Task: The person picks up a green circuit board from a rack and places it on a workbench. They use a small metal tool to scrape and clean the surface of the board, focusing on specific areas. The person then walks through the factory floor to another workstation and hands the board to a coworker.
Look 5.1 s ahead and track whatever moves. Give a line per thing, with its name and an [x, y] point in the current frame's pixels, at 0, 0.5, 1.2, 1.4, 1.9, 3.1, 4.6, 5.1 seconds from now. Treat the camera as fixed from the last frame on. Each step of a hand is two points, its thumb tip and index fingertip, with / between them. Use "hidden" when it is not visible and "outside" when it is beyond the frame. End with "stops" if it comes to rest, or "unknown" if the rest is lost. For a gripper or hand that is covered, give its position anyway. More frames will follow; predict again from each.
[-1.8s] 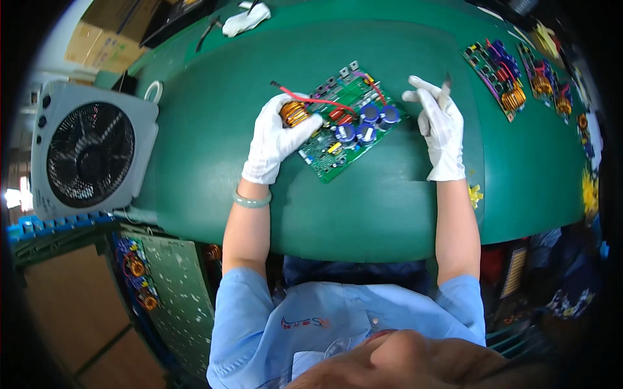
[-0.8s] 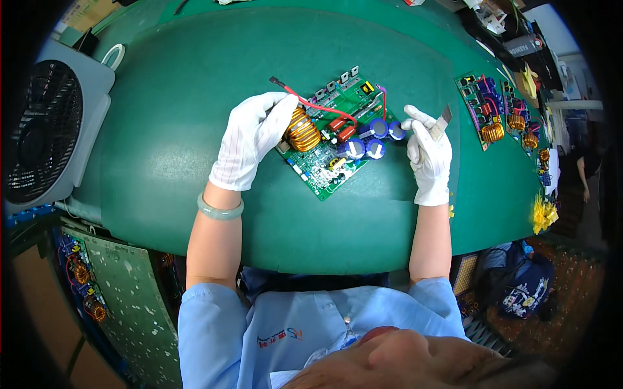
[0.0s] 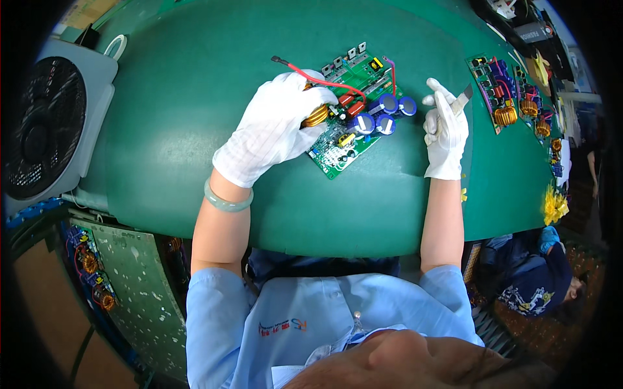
green circuit board with copper coil and blue capacitors: [347, 111] [321, 55] [318, 53] [317, 55] [322, 63] [319, 56] [309, 58] [302, 65]
small metal scraper blade: [460, 101] [462, 100] [454, 99] [453, 97] [450, 95] [448, 96] [430, 97] [375, 116]
left hand: [317, 121]/[330, 101] [263, 59]/[279, 52] [252, 72]/[288, 64] [251, 83]/[284, 67] [251, 80]/[291, 72] [255, 69]/[299, 59] [253, 91]/[279, 63] [235, 77]/[272, 60]
right hand: [440, 92]/[434, 82] [441, 91]/[435, 82] [434, 92]/[427, 83] [432, 94]/[424, 85] [429, 94]/[420, 84] [427, 96]/[420, 87] [423, 103]/[409, 90] [373, 136]/[380, 120]

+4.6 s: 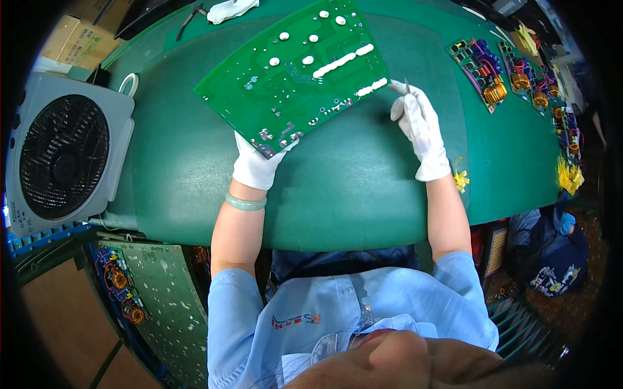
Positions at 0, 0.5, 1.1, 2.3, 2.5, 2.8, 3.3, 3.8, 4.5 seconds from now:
green circuit board with copper coil and blue capacitors: [294, 78] [293, 85] [295, 86] [298, 86] [298, 85] [294, 82] [292, 78] [286, 72] [221, 50]
small metal scraper blade: [408, 90] [361, 117] [359, 110] [362, 113] [360, 110] [402, 97] [399, 94] [383, 103] hidden
left hand: [252, 113]/[270, 86] [237, 103]/[267, 84] [237, 99]/[270, 84] [250, 101]/[276, 87] [250, 100]/[273, 86] [252, 101]/[276, 87] [298, 137]/[272, 93] [244, 97]/[267, 80] [191, 95]/[209, 72]
right hand: [402, 97]/[390, 88] [361, 135]/[365, 120] [361, 125]/[362, 121] [358, 126]/[358, 125] [356, 123]/[360, 125] [394, 107]/[376, 108] [389, 105]/[395, 75] [379, 109]/[384, 96] [420, 129]/[415, 117]

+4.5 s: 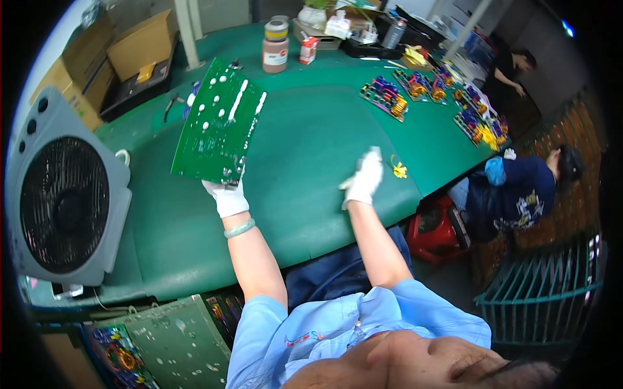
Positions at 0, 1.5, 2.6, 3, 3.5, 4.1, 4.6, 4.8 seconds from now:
green circuit board with copper coil and blue capacitors: [220, 124] [505, 257] outside outside hidden hidden hidden hidden
left hand: [199, 159]/[210, 142] [499, 247]/[493, 254] outside outside unknown
right hand: [360, 150]/[354, 146] [352, 387]/[352, 381] outside outside outside unknown

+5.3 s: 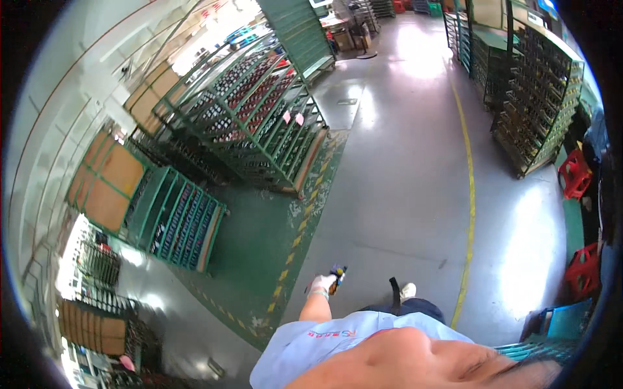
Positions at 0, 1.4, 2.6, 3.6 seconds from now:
green circuit board with copper coil and blue capacitors: [337, 278] [334, 119] [307, 90] [257, 95]
left hand: [333, 278]/[325, 281] [334, 117]/[329, 124] [306, 89]/[304, 94] [258, 94]/[258, 96]
right hand: [447, 332]/[448, 333] [426, 109]/[425, 111] [337, 63]/[338, 64] [292, 78]/[293, 79]

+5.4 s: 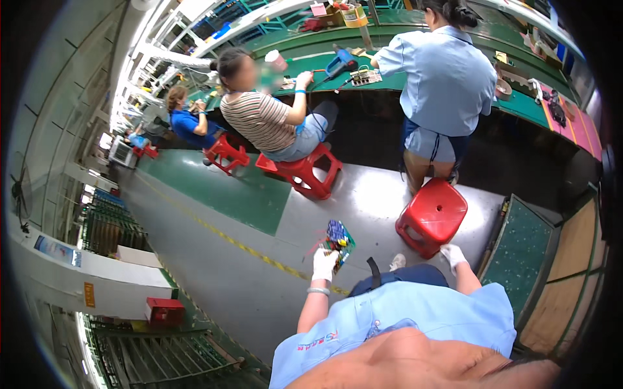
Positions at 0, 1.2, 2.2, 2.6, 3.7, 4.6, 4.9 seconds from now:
green circuit board with copper coil and blue capacitors: [337, 244] [360, 76] [351, 63] [357, 58] [356, 68] [360, 67] [361, 66]
left hand: [340, 254]/[334, 254] [347, 81]/[346, 76] [332, 60]/[338, 53] [326, 51]/[325, 47] [337, 62]/[356, 59] [348, 57]/[349, 46] [351, 55]/[352, 48]
right hand: [442, 253]/[440, 255] [416, 220]/[418, 221] [365, 69]/[365, 66] [363, 68]/[368, 64] [389, 62]/[379, 66] [373, 78]/[380, 71] [378, 71]/[384, 69]

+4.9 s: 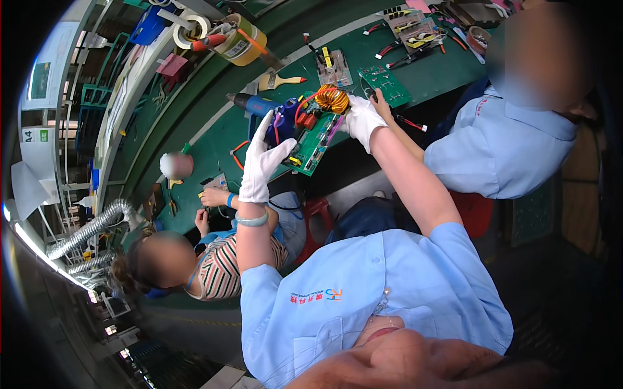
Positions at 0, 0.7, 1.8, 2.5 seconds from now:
green circuit board with copper coil and blue capacitors: [307, 131] [311, 110] [302, 93] [298, 91]
left hand: [292, 140]/[275, 114] [274, 109]/[284, 108] [256, 101]/[271, 94] [263, 95]/[273, 89]
right hand: [331, 117]/[329, 101] [355, 94]/[335, 100] [315, 173]/[315, 172] [317, 192]/[313, 189]

